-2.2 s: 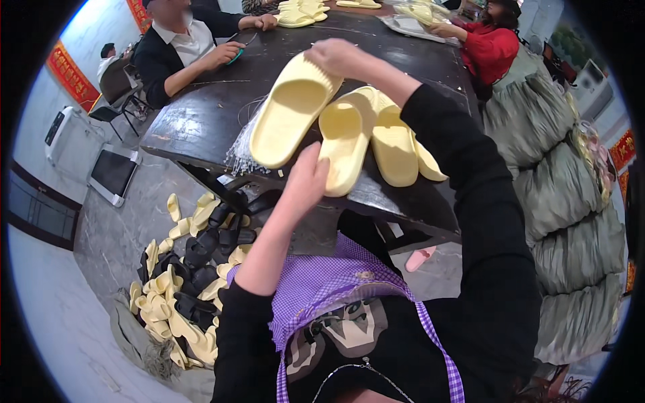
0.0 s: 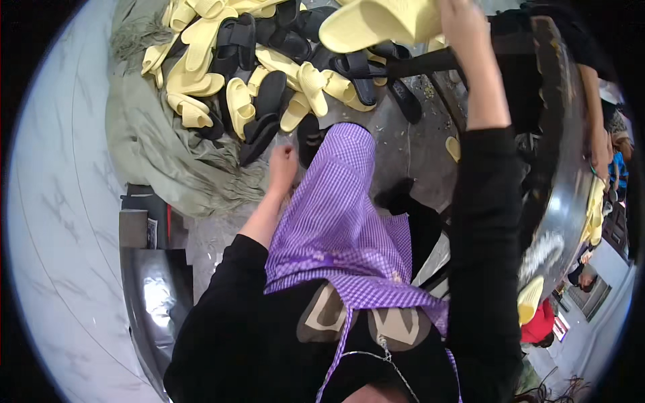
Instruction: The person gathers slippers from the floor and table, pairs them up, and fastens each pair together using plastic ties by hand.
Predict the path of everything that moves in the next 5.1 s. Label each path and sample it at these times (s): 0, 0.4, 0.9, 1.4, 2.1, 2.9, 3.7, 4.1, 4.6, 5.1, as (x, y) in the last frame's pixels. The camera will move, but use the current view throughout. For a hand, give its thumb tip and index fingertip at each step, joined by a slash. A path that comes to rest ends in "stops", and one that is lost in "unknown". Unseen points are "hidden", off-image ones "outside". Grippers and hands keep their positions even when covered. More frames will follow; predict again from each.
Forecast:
yellow slipper: (381, 22) (401, 119) (388, 140) (420, 150) (527, 357) (534, 357) stops
yellow slipper: (294, 112) (294, 112) (295, 116) (315, 70) (171, 129) (552, 342) (547, 326) (559, 298) (555, 297) (548, 299)
yellow slipper: (313, 88) (313, 88) (315, 89) (293, 64) (230, 179) (487, 336) (475, 328) (460, 246) (499, 169) (552, 171)
left hand: (296, 150)/(293, 146) (314, 121)/(298, 118) (305, 106)/(290, 104) (297, 82)/(291, 72) (244, 135)/(267, 146) (526, 326)/(534, 298) (520, 313)/(521, 288) (474, 233)/(483, 222) (504, 144)/(525, 152) (579, 157)/(584, 157)
right hand: (437, 7)/(447, 10) (430, 136)/(424, 137) (412, 165)/(406, 166) (444, 187)/(436, 189) (549, 361)/(555, 348) (579, 295)/(585, 277) (565, 297)/(560, 285) (569, 303)/(567, 295) (562, 312)/(559, 308) (555, 319)/(553, 310)

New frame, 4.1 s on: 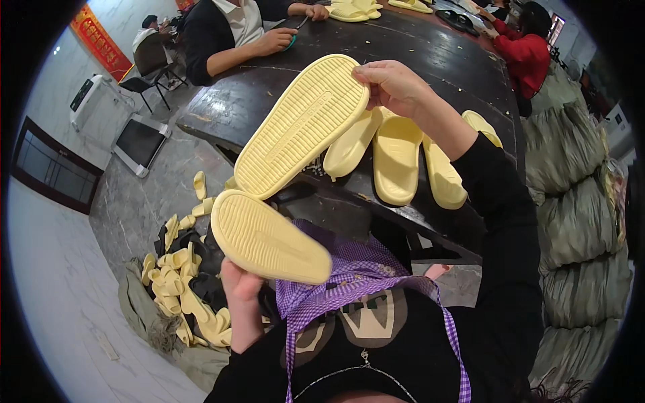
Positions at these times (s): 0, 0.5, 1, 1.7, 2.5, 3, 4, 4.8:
yellow slipper: (353, 143) (353, 143) (353, 143) (353, 143) (353, 143) (356, 123) (371, 136) (364, 146)
yellow slipper: (302, 126) (319, 122) (336, 123) (443, 68) (509, 126) (490, 161) (440, 140) (461, 120)
yellow slipper: (270, 240) (231, 205) (221, 167) (244, 116) (239, 122) stops
left hand: (237, 241)/(248, 226) (204, 214)/(208, 198) (193, 165)/(201, 147) (236, 92)/(233, 85) (376, 115)/(376, 100) (335, 107)/(335, 96) (341, 120)/(340, 107) (342, 132)/(337, 110)
right hand: (353, 72)/(349, 79) (378, 73)/(375, 80) (398, 77)/(391, 83) (531, 69)/(518, 62) (565, 158)/(565, 148) (549, 164)/(552, 157) (470, 171)/(469, 147) (477, 147)/(476, 128)

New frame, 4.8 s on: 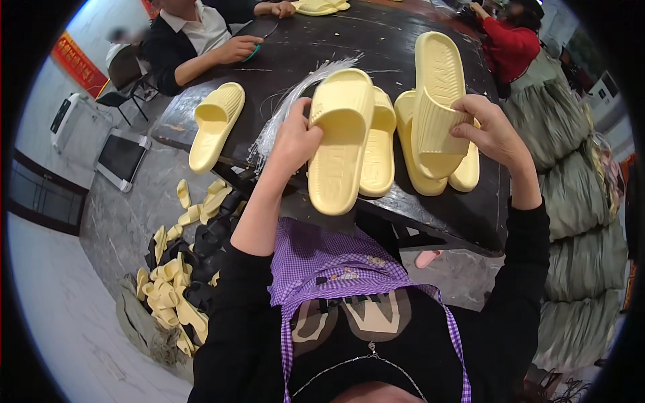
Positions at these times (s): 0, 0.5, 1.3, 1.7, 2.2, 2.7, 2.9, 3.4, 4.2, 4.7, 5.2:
yellow slipper: (340, 141) (338, 117) (314, 101) stops
yellow slipper: (440, 106) (453, 98) (465, 95) (439, 108) (225, 101) (154, 195) (160, 217) (169, 243) (190, 246) (206, 228) (206, 190)
yellow slipper: (216, 126) (216, 126) (216, 126) (216, 126) (216, 126) (217, 134) (228, 118) (245, 159) (280, 166) (299, 163) (335, 165)
left hand: (316, 128)/(310, 106) (318, 102)/(304, 83) (296, 87)/(277, 65) (190, 114)/(182, 111) (242, 128)/(221, 111) (160, 193)/(168, 187) (168, 210)/(181, 192) (172, 235)/(195, 210) (198, 232)/(222, 215) (214, 216)/(242, 203) (204, 179)/(228, 164)
right hand: (460, 132)/(458, 112) (477, 130)/(475, 112) (514, 93)/(495, 83) (493, 107)/(467, 87) (231, 87)/(226, 84) (207, 115)/(213, 99) (230, 96)/(233, 85) (228, 166)/(209, 173) (266, 179)/(252, 182) (280, 170)/(261, 167) (334, 181)/(313, 151)

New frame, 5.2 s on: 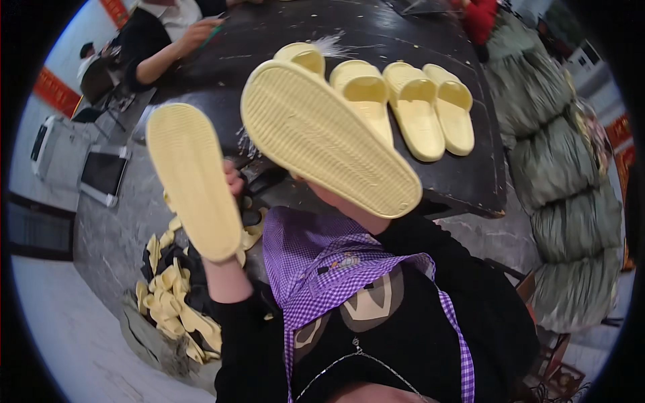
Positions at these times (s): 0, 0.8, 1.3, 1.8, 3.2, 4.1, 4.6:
yellow slipper: (363, 96) (363, 96) (363, 96) (365, 107) (399, 120) (384, 128) (362, 118)
yellow slipper: (193, 181) (206, 115) outside stops
yellow slipper: (329, 139) (504, 151) (509, 157) (501, 154) (490, 140) (480, 136) (427, 136)
left hand: (190, 172)/(213, 153) (178, 101)/(170, 93) (396, 95)/(384, 84) (383, 93)/(362, 95) (348, 92)/(385, 88) (341, 101)/(370, 95) (392, 125)/(377, 129)
right hand: (334, 151)/(306, 124) (511, 149)/(497, 132) (514, 159)/(499, 138) (502, 155)/(488, 138) (489, 136)/(473, 118) (477, 142)/(458, 117) (447, 126)/(439, 98)

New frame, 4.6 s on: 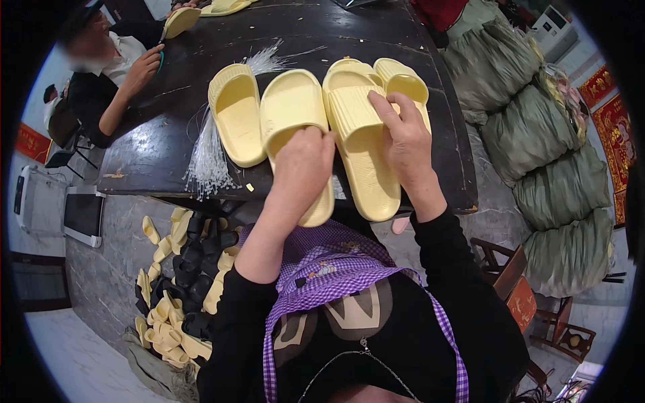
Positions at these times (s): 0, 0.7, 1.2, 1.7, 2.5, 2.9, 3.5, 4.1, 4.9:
yellow slipper: (296, 136) (305, 153) (304, 128) stops
yellow slipper: (238, 114) (238, 114) (238, 114) (232, 104) (141, 155) stops
yellow slipper: (363, 143) (359, 137) (359, 137) (358, 128) (355, 123) stops
yellow slipper: (351, 69) (351, 69) (361, 59) (358, 49) stops
yellow slipper: (405, 91) (403, 102) (387, 45) stops
bundle of white plastic ties: (211, 141) (211, 141) (211, 141) (211, 141) (211, 141) (209, 123) (233, 130) (210, 116) (210, 116)
thin plastic tie: hidden hidden hidden hidden hidden hidden (217, 108) (312, 138) (363, 155)
left hand: (329, 136)/(316, 142) (337, 140)/(320, 146) (339, 114)/(325, 118) (203, 92)/(197, 90) (191, 117)/(183, 125) (198, 114)/(200, 116) (233, 129)/(221, 117) (284, 122)/(281, 119) (349, 142)/(353, 152)
right hand: (392, 123)/(377, 97) (408, 110)/(406, 95) (375, 34)/(382, 37) (375, 101)/(351, 80) (341, 88)/(325, 62) (232, 119)/(235, 122) (211, 93)/(208, 99) (348, 144)/(338, 150) (384, 156)/(373, 162)

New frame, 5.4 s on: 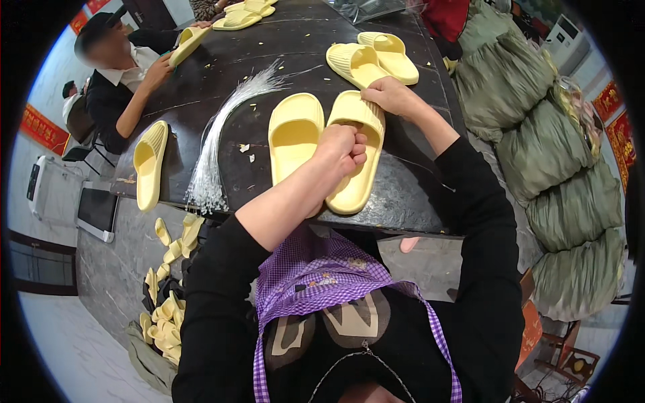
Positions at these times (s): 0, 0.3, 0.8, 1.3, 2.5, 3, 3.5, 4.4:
yellow slipper: (296, 139) (296, 139) (296, 139) (296, 139) (298, 152) (296, 151) (292, 166) (295, 172)
yellow slipper: (356, 151) (355, 155) (355, 154) (356, 151) (348, 168) (348, 168) (347, 171) (349, 176)
thin plastic tie: (388, 153) (350, 107) (337, 96) (349, 92) (318, 96) (312, 101) (313, 92) (323, 95)
left hand: (358, 131)/(361, 130) (363, 128)/(364, 124) (367, 122)/(364, 121) (337, 146)/(344, 139) (307, 129)/(315, 135) (308, 131)/(313, 138) (311, 97)/(311, 96) (317, 99)/(318, 97)
right hand: (361, 93)/(363, 97) (350, 99)/(358, 103) (343, 96)/(346, 99) (354, 87)/(356, 88) (327, 94)/(326, 95) (319, 94)/(321, 95) (315, 90)/(314, 90) (332, 97)/(331, 95)

